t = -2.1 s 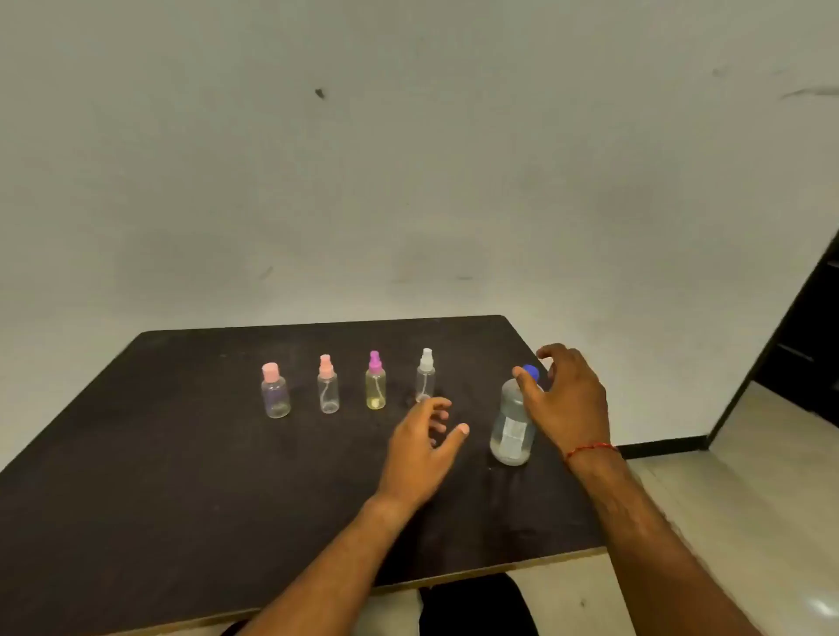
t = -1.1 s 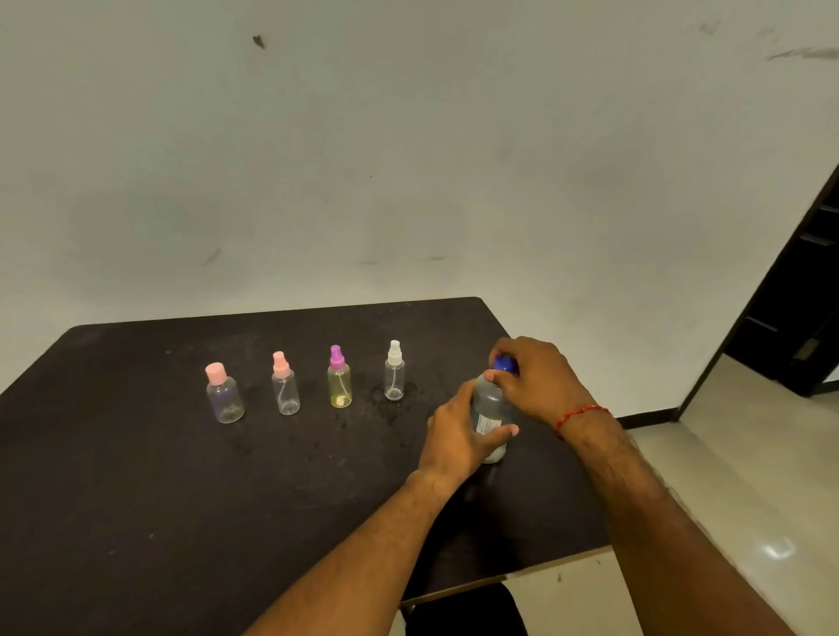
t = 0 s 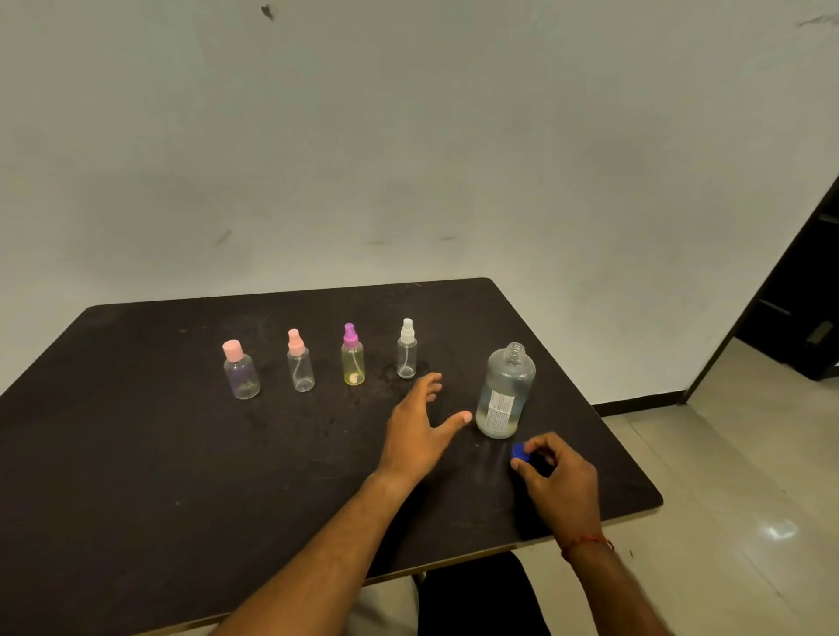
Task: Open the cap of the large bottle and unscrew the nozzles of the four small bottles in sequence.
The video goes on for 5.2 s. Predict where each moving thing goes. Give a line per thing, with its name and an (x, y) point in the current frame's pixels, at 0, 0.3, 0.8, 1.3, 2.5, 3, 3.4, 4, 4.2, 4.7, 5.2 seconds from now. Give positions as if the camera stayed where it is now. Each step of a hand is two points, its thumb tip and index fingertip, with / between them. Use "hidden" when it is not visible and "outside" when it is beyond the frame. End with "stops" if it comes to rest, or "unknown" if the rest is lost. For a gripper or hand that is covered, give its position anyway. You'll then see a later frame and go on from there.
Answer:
small clear bottle: (406, 359) (406, 359) (406, 359) (406, 359) (391, 372) (397, 375) (400, 373) stops
left hand: (470, 414)/(439, 372) (430, 412)/(406, 383) (393, 400)/(387, 391) (383, 375)/(376, 362) (405, 379)/(398, 367) (410, 381)/(404, 368) (414, 377)/(407, 363) (415, 380)/(409, 366) (416, 382)/(409, 369) (418, 379)/(406, 363) (422, 377)/(410, 363)
right hand: (511, 464)/(521, 453) (510, 465)/(531, 438) (404, 375)/(411, 361) (393, 334)/(404, 329) (386, 348)/(388, 347) (399, 356)/(389, 350) (394, 346)/(402, 343) (397, 352)/(402, 346) (398, 360)/(386, 342) (394, 359)/(383, 332) (394, 346)/(403, 334)

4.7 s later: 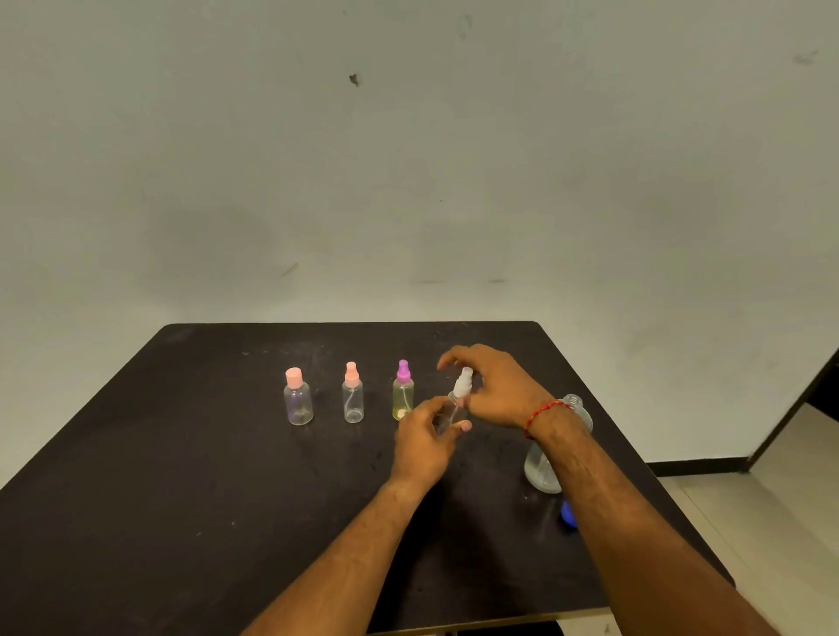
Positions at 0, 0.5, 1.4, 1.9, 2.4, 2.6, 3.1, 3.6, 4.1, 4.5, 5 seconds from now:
small clear bottle: (452, 413) (454, 411) (446, 390) (452, 384) (454, 387) (454, 388) (439, 390) stops
white spray nozzle: (463, 382) (471, 377) (476, 405) (477, 411) stops
left hand: (470, 422)/(459, 404) (473, 420)/(461, 404) (458, 409)/(449, 399) (469, 406)/(449, 396) (472, 410)/(452, 392) (469, 411)/(453, 392) (428, 405)/(414, 397) (391, 406)/(374, 393) (402, 395)/(401, 388) (421, 398)/(412, 387) (419, 398)/(416, 384)
right hand: (450, 400)/(441, 373) (450, 387)/(459, 375) (473, 404)/(482, 404) (471, 411)/(482, 413) (474, 415)/(486, 412) (470, 419)/(484, 411) (461, 407)/(470, 397) (398, 368)/(412, 359) (391, 375)/(399, 377) (402, 380)/(407, 376) (398, 374)/(403, 365)

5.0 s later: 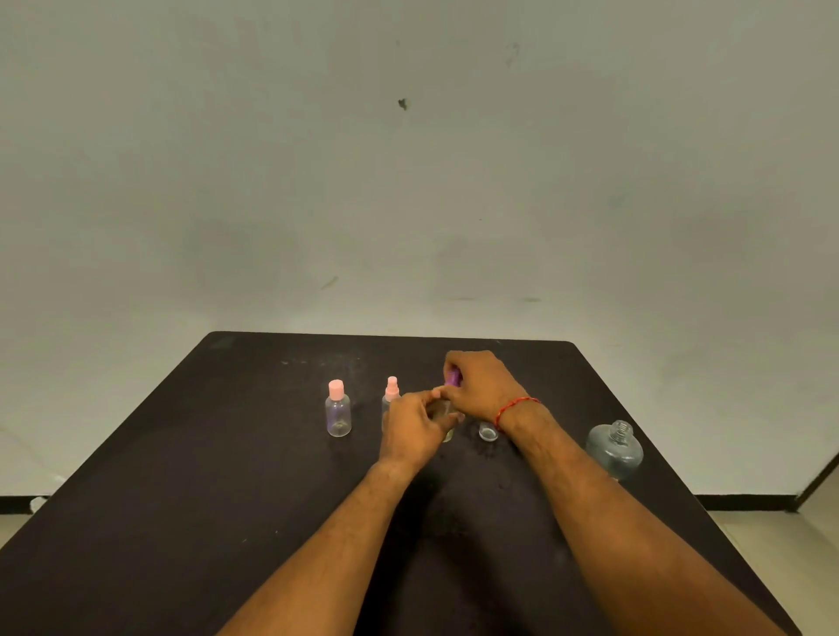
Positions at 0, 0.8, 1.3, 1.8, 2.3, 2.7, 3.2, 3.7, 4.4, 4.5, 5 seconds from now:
small yellow-tinted bottle: (444, 417) (434, 410) (435, 410) (441, 407) (447, 407) (448, 406) (423, 418) stops
purple spray nozzle: (454, 378) (477, 358) (477, 423) (465, 439) stops
left hand: (460, 416)/(456, 402) (450, 416)/(438, 401) (448, 420)/(434, 403) (453, 422)/(438, 406) (458, 428)/(444, 412) (455, 431)/(440, 414) (433, 430)/(407, 407) (393, 425)/(381, 419) (394, 409)/(393, 412) (395, 411)/(389, 406) (394, 404)/(385, 399)
right hand: (441, 392)/(446, 383) (481, 368)/(461, 361) (473, 422)/(481, 417) (462, 440)/(470, 443) (462, 436)/(471, 442) (459, 436)/(470, 443) (461, 438)/(473, 449) (409, 399)/(423, 393) (385, 394)/(390, 391) (388, 403)/(382, 397) (380, 396)/(375, 384)

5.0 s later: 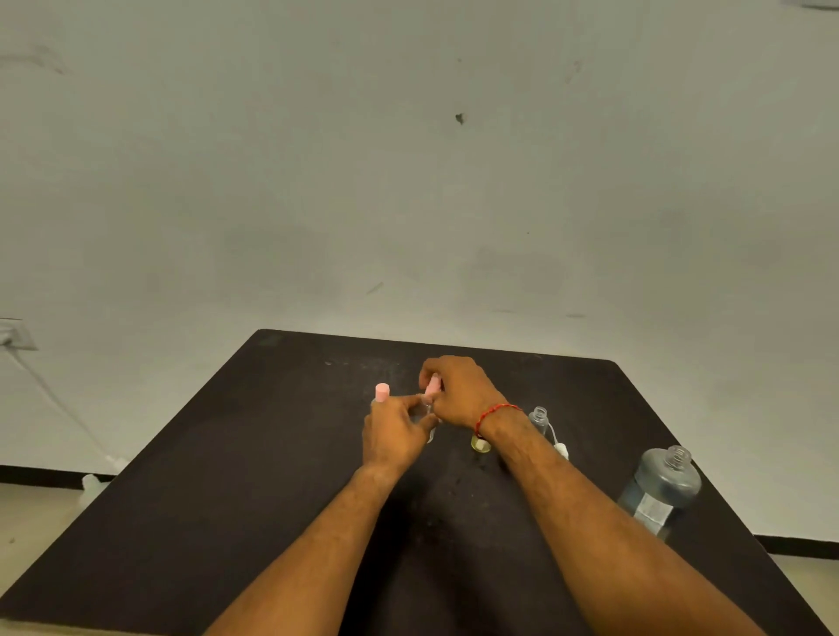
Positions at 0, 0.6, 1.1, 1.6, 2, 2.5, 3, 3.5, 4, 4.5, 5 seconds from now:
pink spray nozzle: (433, 387) (436, 385) (464, 368) (469, 417) (458, 449) (456, 448) (453, 447) stops
left hand: (441, 411)/(431, 405) (441, 409)/(436, 418) (439, 421)/(425, 402) (435, 417)/(426, 406) (439, 421)/(430, 413) (436, 429)/(424, 412) (432, 429)/(417, 408) (431, 431)/(410, 411) (424, 435)/(405, 417) (378, 415)/(365, 410) (394, 419)/(388, 409)
right hand: (428, 402)/(424, 390) (420, 399)/(423, 384) (467, 376)/(452, 368) (468, 415)/(478, 423) (454, 450)/(462, 455) (454, 447)/(463, 450) (455, 444)/(463, 450) (454, 449)/(460, 454) (447, 447)/(460, 456) (416, 400)/(433, 401) (374, 395)/(385, 386)

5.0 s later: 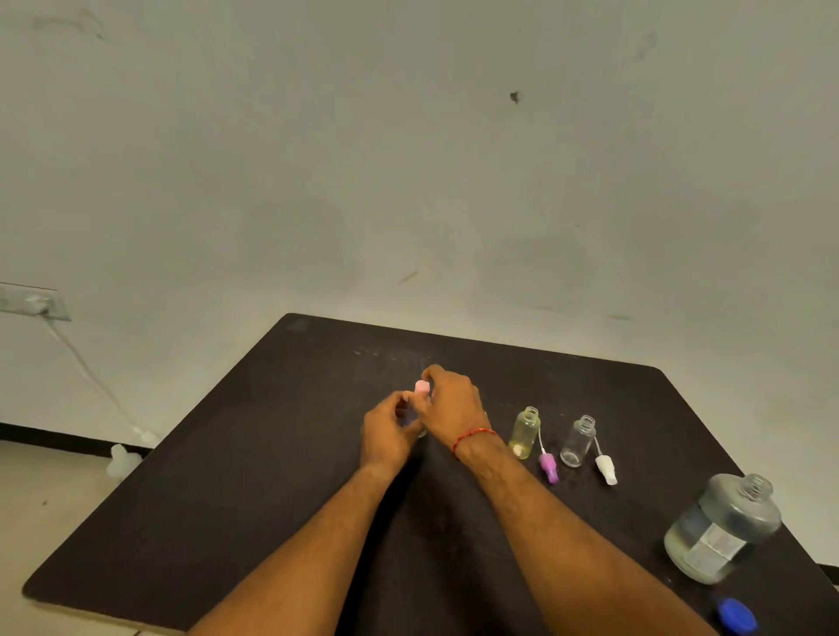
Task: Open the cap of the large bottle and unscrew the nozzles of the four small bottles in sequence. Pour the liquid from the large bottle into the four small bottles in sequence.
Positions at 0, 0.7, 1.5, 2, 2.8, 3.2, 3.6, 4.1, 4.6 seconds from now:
pink cap: (422, 388) (416, 389) (415, 384) (430, 381) (423, 430) stops
left hand: (428, 416)/(423, 405) (425, 422)/(414, 398) (421, 421)/(410, 394) (416, 419)/(404, 394) (411, 425)/(402, 396) (412, 424)/(403, 396) (413, 426)/(387, 390) (477, 437)/(472, 419) (566, 471)/(554, 457)
right hand: (410, 391)/(421, 382) (412, 402)/(405, 394) (412, 396)/(407, 389) (431, 390)/(425, 371) (425, 425)/(429, 430) (430, 427)/(434, 426) (436, 449)/(450, 441) (509, 462)/(523, 448) (600, 499)/(615, 483)

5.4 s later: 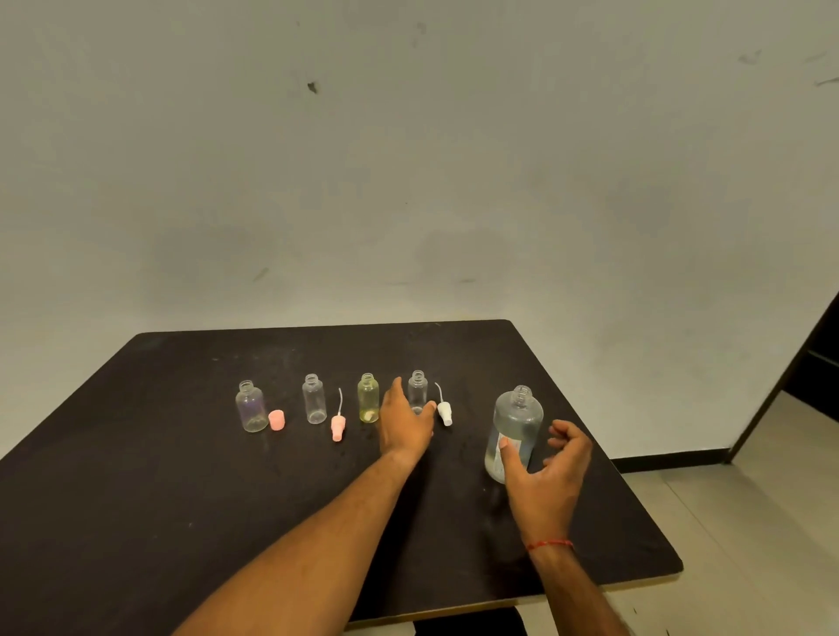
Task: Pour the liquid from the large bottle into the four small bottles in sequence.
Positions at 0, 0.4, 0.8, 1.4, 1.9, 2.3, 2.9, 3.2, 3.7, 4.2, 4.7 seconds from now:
large clear bottle with label: (514, 434) (514, 433) (515, 432) (473, 397) (447, 394) (446, 391) (451, 385) (452, 382) stops
small clear bottle: (417, 391) (417, 389) (420, 384) (410, 392) (391, 400) stops
left hand: (432, 402)/(397, 376) (428, 397)/(413, 379) (428, 389)/(421, 375) (424, 394)/(415, 367) (402, 407)/(399, 378) (396, 410)/(394, 381) (398, 410)/(396, 382) (399, 410)/(398, 384) (402, 411)/(400, 384) (403, 410)/(397, 376) (402, 411)/(401, 386)
right hand: (502, 438)/(551, 421) (486, 441)/(535, 414) (486, 437)/(528, 409) (452, 416)/(481, 369) (438, 423)/(452, 362) (441, 417)/(446, 357) (452, 409)/(447, 345) (458, 406)/(446, 344) stops

